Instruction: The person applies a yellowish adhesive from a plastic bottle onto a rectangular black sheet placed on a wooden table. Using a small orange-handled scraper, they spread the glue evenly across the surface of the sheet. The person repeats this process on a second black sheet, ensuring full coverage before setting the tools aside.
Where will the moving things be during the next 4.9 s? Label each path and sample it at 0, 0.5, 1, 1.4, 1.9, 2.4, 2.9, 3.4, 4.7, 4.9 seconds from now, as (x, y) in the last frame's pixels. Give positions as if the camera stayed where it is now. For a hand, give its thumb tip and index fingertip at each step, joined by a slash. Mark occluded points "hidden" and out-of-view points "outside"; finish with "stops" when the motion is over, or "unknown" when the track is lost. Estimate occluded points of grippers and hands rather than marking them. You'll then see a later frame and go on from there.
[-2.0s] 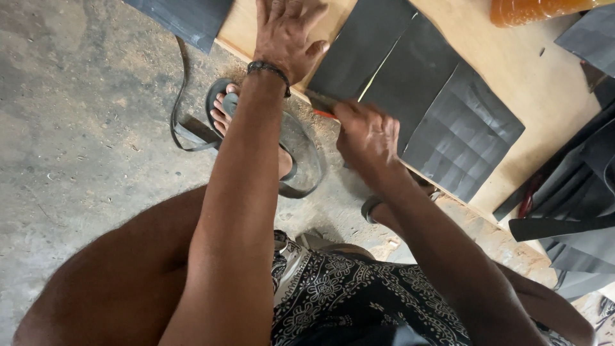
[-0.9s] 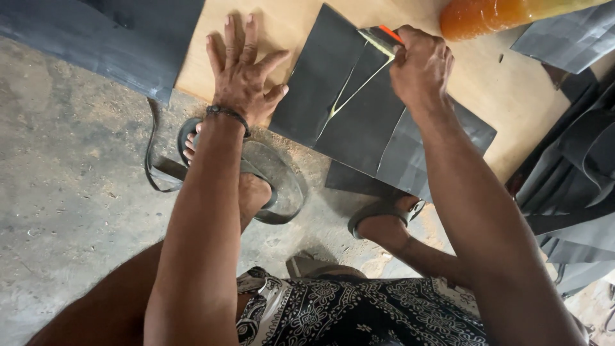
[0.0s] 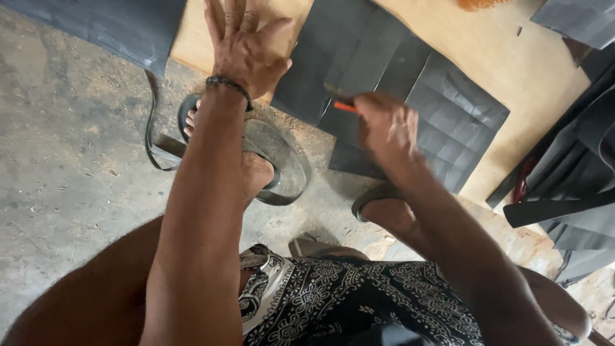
small orange-handled scraper: (342, 99) (342, 145) (428, 36) (424, 35) (385, 89) (350, 165) (444, 59) (441, 55) (398, 82) (347, 43)
left hand: (286, 59)/(285, 19) (285, 65)/(288, 23) (296, 66)/(287, 28) (285, 66)/(284, 24) (281, 64)/(285, 23) (283, 63)/(287, 23) (281, 66)/(283, 24) (278, 65)/(282, 24) (276, 67)/(274, 6) (275, 69)/(272, 3)
right hand: (370, 105)/(364, 113) (365, 146)/(344, 139) (458, 47)/(443, 46) (450, 47)/(440, 46) (413, 104)/(397, 102) (373, 168)/(359, 158) (469, 74)/(459, 64) (468, 71)/(452, 57) (415, 93)/(399, 81) (379, 41)/(352, 40)

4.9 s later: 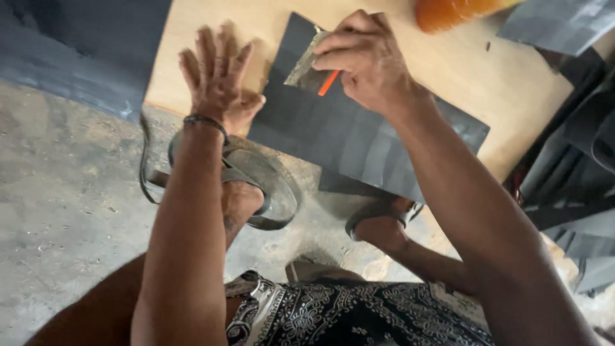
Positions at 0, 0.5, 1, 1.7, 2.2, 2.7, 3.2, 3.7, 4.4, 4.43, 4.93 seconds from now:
small orange-handled scraper: (313, 73) (314, 72) (319, 74) (291, 55) (292, 50) (277, 29) (344, 89) (359, 92) (408, 126) (413, 131) (439, 155)
left hand: (260, 99)/(250, 42) (260, 101)/(250, 42) (253, 100)/(252, 40) (240, 100)/(253, 74) (263, 95)/(239, 53) (264, 98)/(240, 54) (274, 96)/(245, 54) (272, 98)/(246, 59) (270, 98)/(244, 54) (269, 98)/(243, 54) (271, 92)/(248, 54)
right hand: (344, 67)/(317, 69) (331, 61)/(314, 67) (338, 73)/(322, 70) (307, 42)/(292, 52) (312, 43)/(293, 50) (303, 22)/(281, 25) (368, 93)/(350, 89) (381, 91)/(362, 91) (430, 136)/(412, 128) (435, 140)/(417, 132) (459, 164)/(445, 156)

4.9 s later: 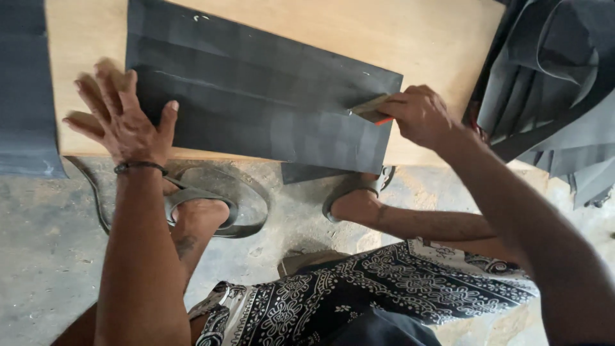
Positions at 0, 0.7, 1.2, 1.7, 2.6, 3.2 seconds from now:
small orange-handled scraper: (375, 110) (354, 126) (211, 111) (204, 19) (177, 104) (166, 118)
left hand: (175, 102)/(134, 73) (165, 97)/(125, 69) (141, 108)/(125, 73) (146, 111)/(120, 82) (144, 112)/(119, 84) (117, 110)/(126, 88)
right hand: (398, 112)/(381, 108) (361, 146)/(364, 149) (209, 134)/(218, 122) (220, 44)/(220, 31) (203, 101)/(190, 99) (194, 107)/(162, 112)

